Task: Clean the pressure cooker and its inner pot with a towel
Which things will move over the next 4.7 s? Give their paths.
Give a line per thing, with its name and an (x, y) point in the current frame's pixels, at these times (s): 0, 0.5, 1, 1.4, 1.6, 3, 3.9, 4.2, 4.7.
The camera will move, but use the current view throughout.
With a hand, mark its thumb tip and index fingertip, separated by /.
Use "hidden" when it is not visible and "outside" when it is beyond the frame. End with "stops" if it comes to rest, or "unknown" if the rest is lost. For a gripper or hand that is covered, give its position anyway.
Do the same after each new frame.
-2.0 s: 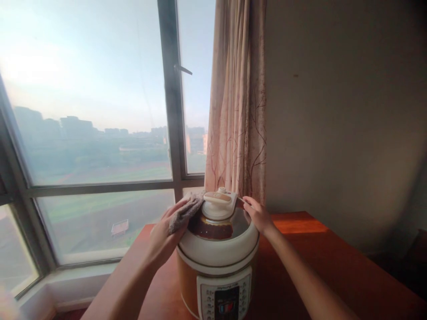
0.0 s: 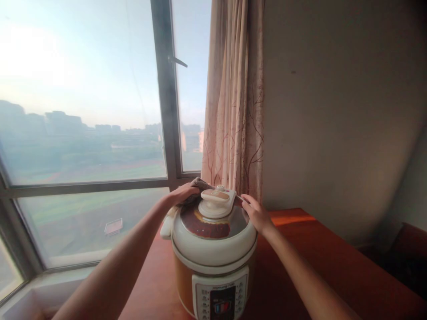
grey knitted towel: (195, 188) (176, 227) (192, 245) (210, 247) (246, 247) (243, 227) (266, 223) (264, 228) (260, 237)
left hand: (199, 193)/(203, 191) (190, 242)/(196, 214) (227, 279)/(230, 229) (262, 266)/(256, 225) (308, 288)/(287, 230) (170, 225)/(173, 214) stops
right hand: (243, 203)/(239, 197) (243, 202)/(241, 192) (257, 203)/(252, 196) (258, 275)/(245, 251) (285, 274)/(263, 251) (235, 265)/(229, 225) (267, 215)/(261, 218) unknown

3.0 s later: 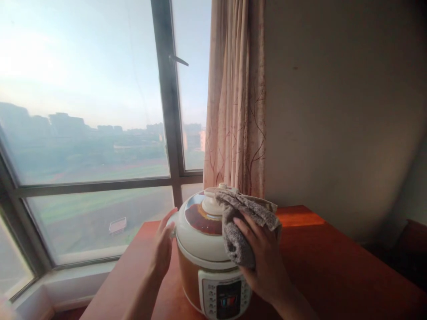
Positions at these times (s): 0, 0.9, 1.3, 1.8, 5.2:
grey knitted towel: (247, 222) (269, 219) (267, 223) (264, 232) (262, 244)
right hand: (239, 259)/(233, 221) (270, 211)/(264, 214) unknown

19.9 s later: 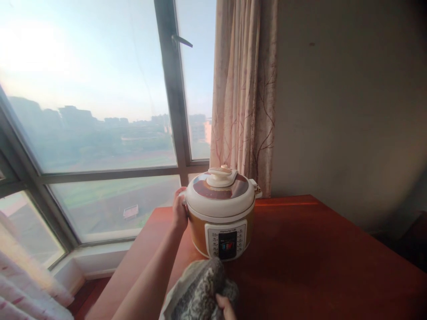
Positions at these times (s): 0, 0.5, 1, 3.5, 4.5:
grey knitted towel: hidden hidden (255, 264) hidden (208, 247)

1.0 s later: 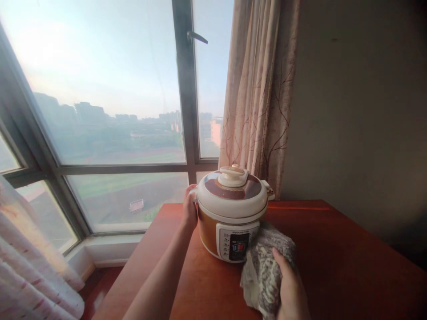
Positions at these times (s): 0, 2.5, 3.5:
grey knitted towel: (267, 267) hidden (219, 246)
right hand: (272, 250)/(267, 243) (244, 178)/(241, 177) (266, 179)/(256, 180)

